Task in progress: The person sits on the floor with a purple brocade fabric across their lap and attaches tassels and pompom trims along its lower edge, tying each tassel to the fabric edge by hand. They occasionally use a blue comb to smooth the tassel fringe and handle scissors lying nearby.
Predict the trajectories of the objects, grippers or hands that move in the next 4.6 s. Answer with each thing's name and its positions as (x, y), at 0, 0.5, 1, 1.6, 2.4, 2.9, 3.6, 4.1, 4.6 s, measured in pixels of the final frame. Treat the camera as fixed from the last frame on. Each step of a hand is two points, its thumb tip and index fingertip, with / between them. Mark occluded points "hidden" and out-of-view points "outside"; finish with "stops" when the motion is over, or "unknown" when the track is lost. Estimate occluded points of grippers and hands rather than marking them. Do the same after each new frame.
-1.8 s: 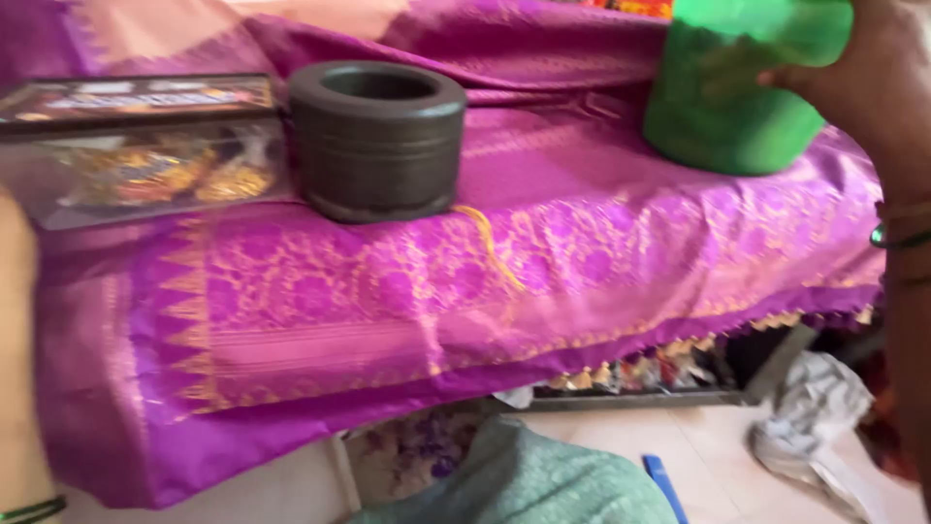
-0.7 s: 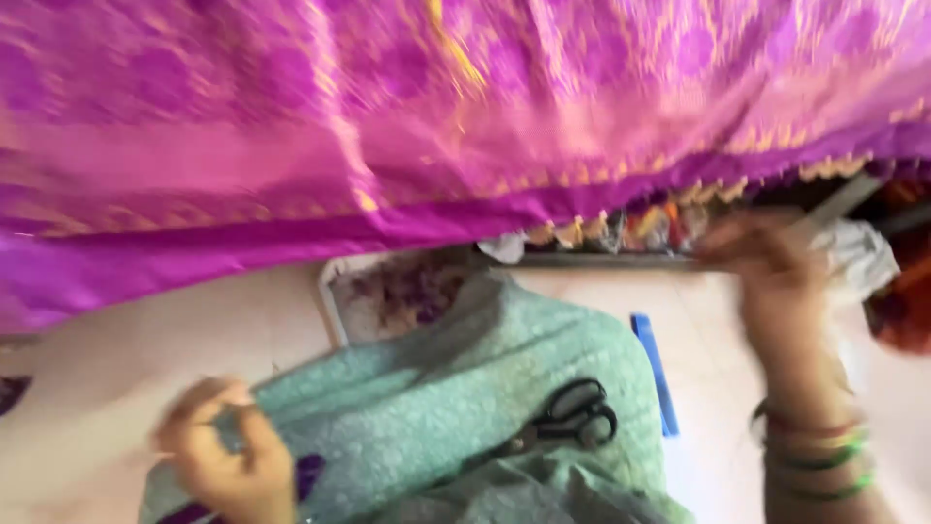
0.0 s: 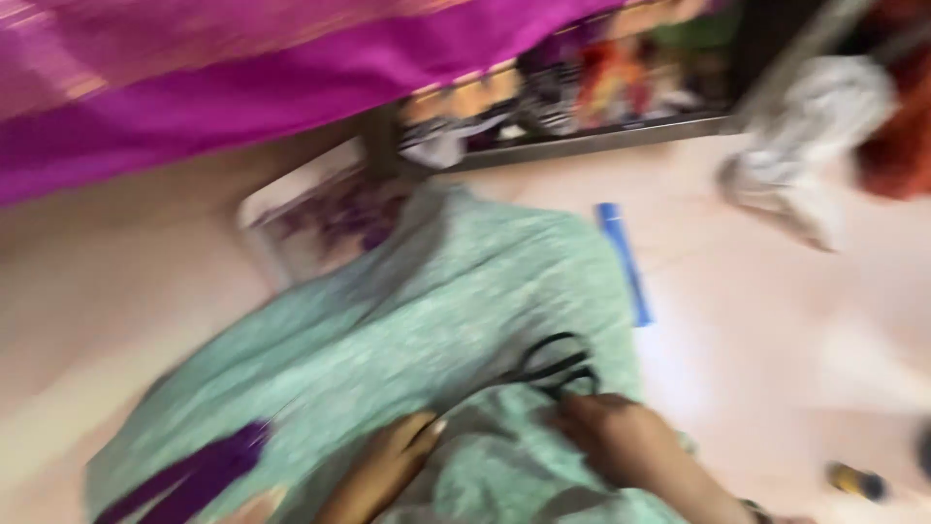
purple thread bundle: (196, 475) (152, 496) (186, 449) (636, 231) (638, 220) (609, 245) (611, 212) (674, 176) hidden
blue comb: (624, 263) (624, 263) (624, 263) (624, 263) (710, 192) (769, 185) (705, 172) hidden hidden
left hand: (436, 427)/(434, 430) (317, 395)/(305, 385) (308, 396)/(298, 393) (514, 224)/(527, 209) (491, 271)/(503, 263) (474, 293)/(484, 294) (521, 253)/(514, 250) (659, 232)/(643, 226) (580, 173)/(571, 156)
right hand: (563, 428)/(566, 416) (596, 319)/(608, 303) (729, 280)/(723, 267) (644, 333)/(629, 323) (712, 258)/(719, 250) (733, 254)/(729, 261) (682, 261)/(672, 231) (682, 206)/(673, 193) unknown

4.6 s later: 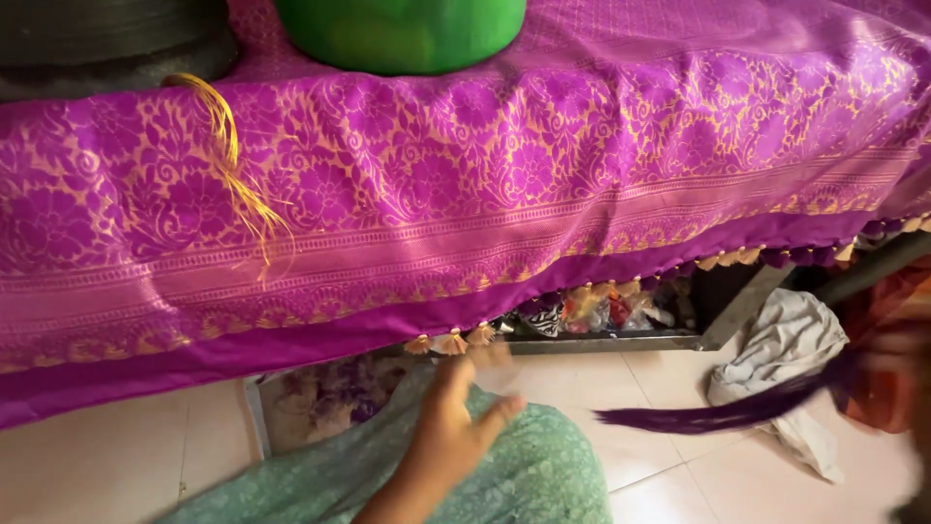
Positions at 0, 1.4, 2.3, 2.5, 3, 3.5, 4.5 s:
left hand: (514, 402)/(508, 386) (525, 369)/(518, 367) (524, 370)/(527, 369) (529, 370)/(529, 369) (522, 371)/(524, 373) (521, 374)/(527, 379) (517, 353)/(529, 362)

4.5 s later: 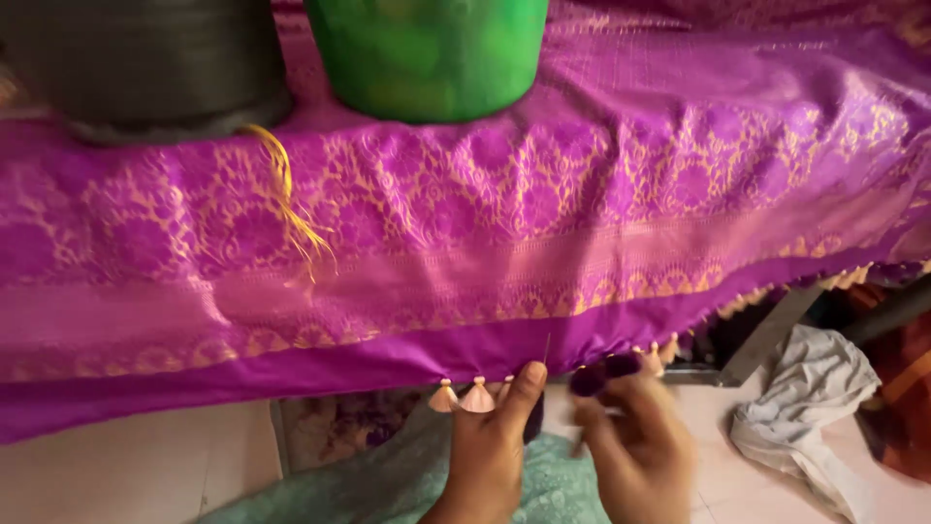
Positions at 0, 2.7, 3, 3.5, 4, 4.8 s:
purple thread bundle: (534, 418) (546, 435) (540, 442) (530, 454) (528, 428) (534, 429)
left hand: (534, 369)/(545, 379) (556, 395)/(568, 400) (544, 393)/(554, 390) (531, 382)/(529, 372) (544, 367)/(552, 362) (543, 363)/(547, 376)
right hand: (586, 391)/(584, 374) outside (556, 356)/(546, 343) (544, 391)/(529, 373) (549, 394)/(533, 380) (546, 399)/(533, 405)

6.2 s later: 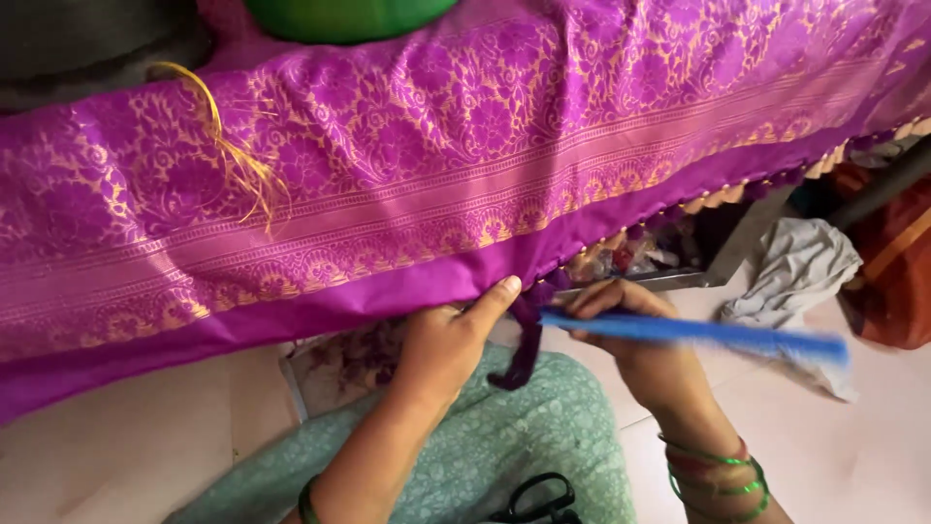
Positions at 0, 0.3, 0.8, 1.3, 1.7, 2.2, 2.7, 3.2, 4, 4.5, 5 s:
purple brocade fabric: (407, 167) (399, 152) (402, 160) (386, 164) (386, 164) (377, 159) (381, 162) (372, 166) (392, 163) (387, 148) (386, 151)
purple thread bundle: (525, 349) (495, 327) (501, 341) (506, 316) (508, 329) (505, 359) hidden hidden hidden (482, 359) (484, 373)
blue comb: (695, 336) (645, 316) (605, 372) (476, 465) stops
left hand: (513, 283)/(512, 277) (507, 286)/(520, 303) (504, 286)/(521, 299) (518, 331)/(529, 329) (497, 317)/(482, 304) (513, 291)/(528, 295) (505, 322)/(524, 317) (510, 298)/(523, 313) (507, 294)/(521, 297) (484, 283)/(495, 289) (498, 286)/(515, 293)
right hand: (574, 328)/(582, 320) (648, 317)/(654, 292) (601, 398)/(568, 379) (548, 274)/(512, 289) (530, 312)/(508, 307) (598, 287)/(593, 278) (222, 146)/(212, 117) (228, 164)/(222, 135) (546, 361)/(551, 352) (884, 311)/(862, 309) (507, 373)/(488, 317)

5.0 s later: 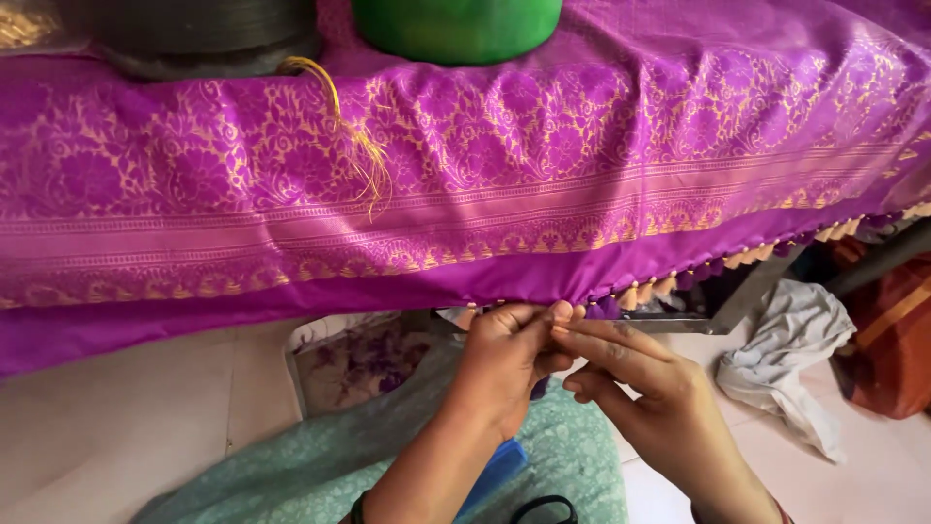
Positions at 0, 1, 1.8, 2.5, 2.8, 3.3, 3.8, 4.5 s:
purple thread bundle: (540, 384) hidden (548, 348) (513, 416) (515, 414) (519, 411) (522, 408) (514, 385)
left hand: (561, 306)/(573, 314) (566, 309)/(579, 317) (558, 300)/(573, 310) (562, 338)/(547, 342) (537, 328)/(544, 321) (527, 357)/(523, 339) (538, 333)/(545, 328) (525, 352)/(523, 337)
right hand: (571, 384)/(561, 331) (576, 387)/(561, 345) (590, 411)/(587, 352) (596, 320)/(573, 311) (545, 325)/(517, 310) (525, 307)/(513, 301) (578, 338)/(572, 325) (534, 311)/(521, 305)

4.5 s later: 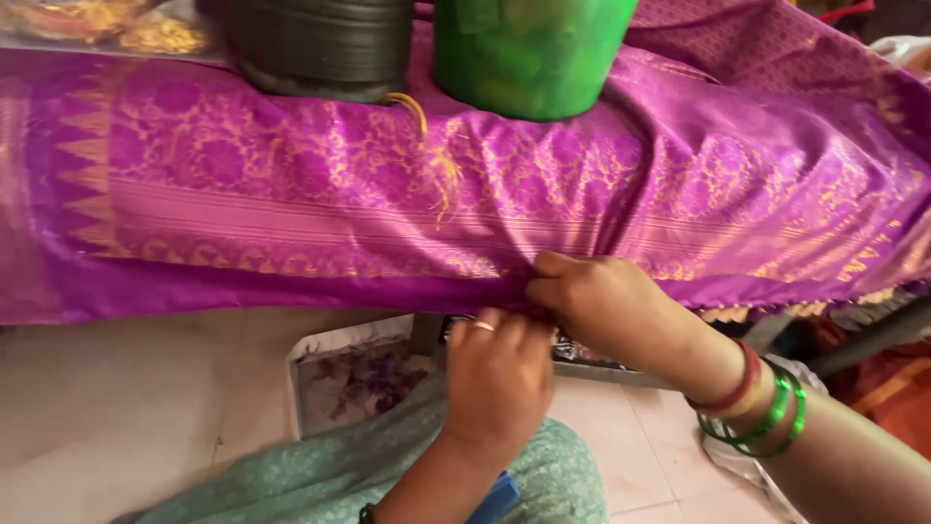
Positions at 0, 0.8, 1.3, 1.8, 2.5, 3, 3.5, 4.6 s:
purple brocade fabric: (502, 196) (505, 200) (516, 201) (509, 199) (515, 200) stops
purple thread bundle: (527, 375) (523, 348) (535, 342) (549, 335) (562, 332) (543, 333) (553, 358) (556, 351)
left hand: (545, 339)/(545, 326) (557, 340)/(554, 336) (567, 339)/(562, 337) (566, 339)/(553, 327) (559, 320)/(549, 321) (578, 327)/(575, 319) (569, 328)/(568, 329) (584, 347)/(580, 335)
right hand: (555, 310)/(546, 302) (584, 338)/(569, 322) (588, 309)/(589, 297) (580, 324)/(571, 327) (574, 325)/(573, 321) (596, 335)/(595, 324) (590, 325)/(590, 298) (582, 344)/(578, 338)

